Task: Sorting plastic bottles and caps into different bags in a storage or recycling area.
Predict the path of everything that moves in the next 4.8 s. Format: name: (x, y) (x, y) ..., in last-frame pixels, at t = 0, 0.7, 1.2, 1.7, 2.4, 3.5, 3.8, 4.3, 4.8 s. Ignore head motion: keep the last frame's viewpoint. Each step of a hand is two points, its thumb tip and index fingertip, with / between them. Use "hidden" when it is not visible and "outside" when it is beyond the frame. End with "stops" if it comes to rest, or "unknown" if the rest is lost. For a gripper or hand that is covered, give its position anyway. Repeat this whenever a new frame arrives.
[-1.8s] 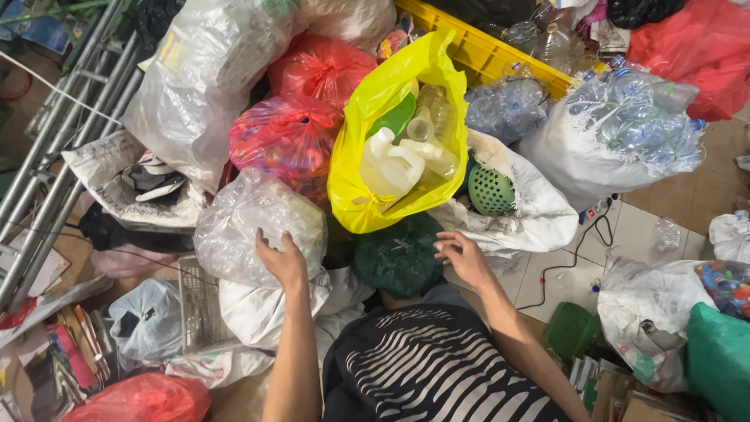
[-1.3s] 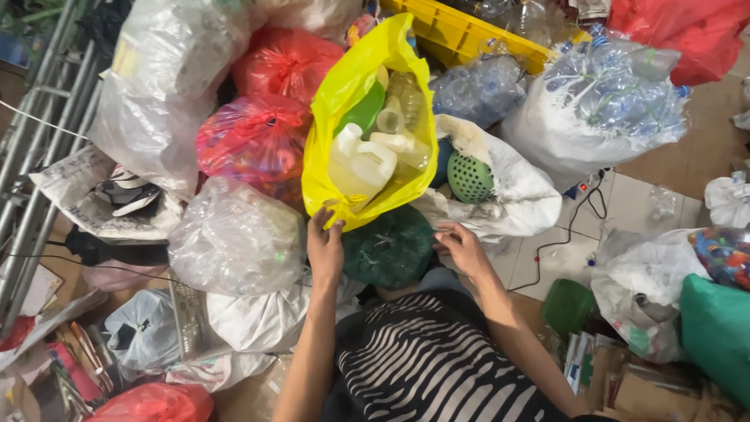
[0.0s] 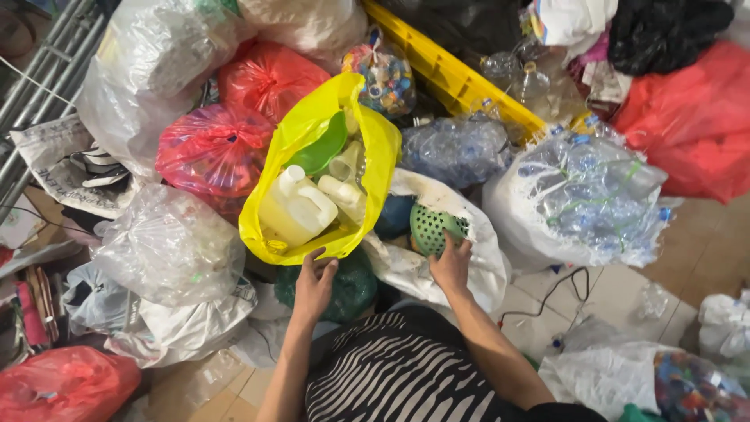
clear bag of multicolored caps, many red: (700, 389) (700, 389) (700, 389) (700, 389) (700, 389) (700, 389) (700, 389) (679, 367) (655, 371)
left hand: (333, 263)/(324, 250) (319, 268)/(309, 252) (251, 296)/(248, 278) (249, 340)/(254, 319) (449, 375)/(453, 356) (698, 322)/(694, 311) (741, 318)/(732, 306) outside outside
right hand: (431, 256)/(446, 228) (417, 276)/(421, 251) (370, 301)/(380, 280) (337, 365)/(346, 342) outside/(504, 421) (684, 407)/(682, 399) outside outside (738, 377)/(730, 373)

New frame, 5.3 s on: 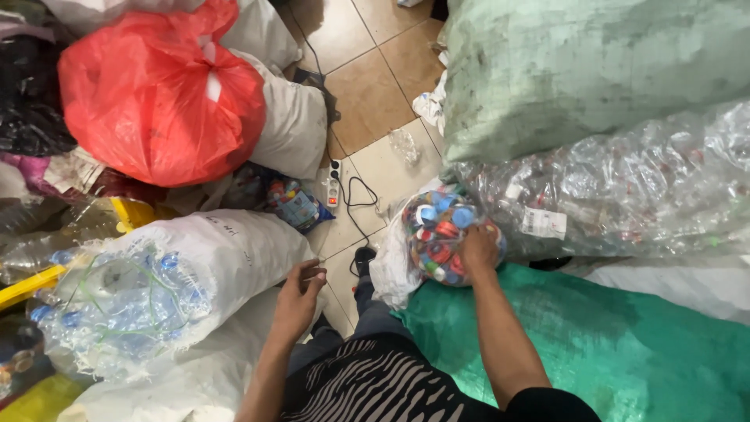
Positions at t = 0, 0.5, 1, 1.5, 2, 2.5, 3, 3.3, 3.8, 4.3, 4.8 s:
clear bag of multicolored caps, many red: (451, 238) (458, 240) (350, 329) (282, 396) outside outside outside stops
left hand: (320, 276)/(317, 262) (307, 306)/(302, 289) outside/(242, 410) outside outside outside outside outside outside outside outside
right hand: (465, 238)/(468, 230) (449, 267)/(457, 265) (316, 406)/(317, 400) outside outside outside outside outside outside outside outside

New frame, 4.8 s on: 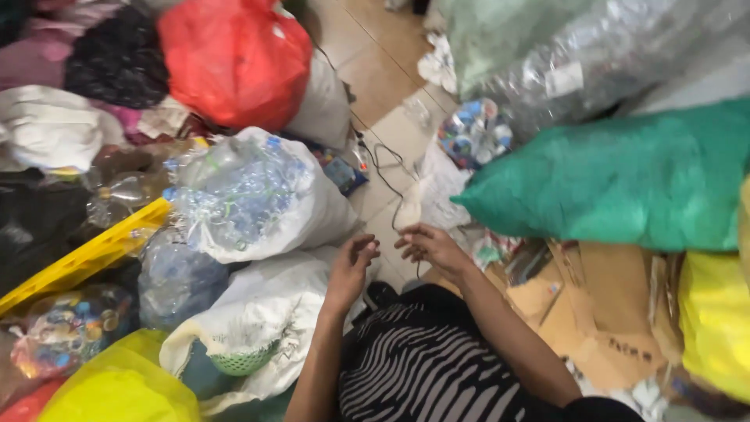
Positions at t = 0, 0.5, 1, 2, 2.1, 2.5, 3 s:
clear bag of mostly blue and white caps: (473, 132) (473, 132) (459, 70) (479, 87) (473, 78) (397, 133) (314, 310)
left hand: (371, 246)/(372, 238) (379, 143)/(380, 146) (385, 93)/(383, 100) (383, 119)/(378, 128) (382, 122)/(379, 131) (361, 190)/(354, 195) (302, 371)/(299, 364)
right hand: (410, 238)/(401, 235) (439, 138)/(431, 139) (460, 89)/(466, 85) (488, 85)/(497, 87) (480, 78)/(489, 79) (432, 117)/(445, 110) (312, 303)/(327, 289)

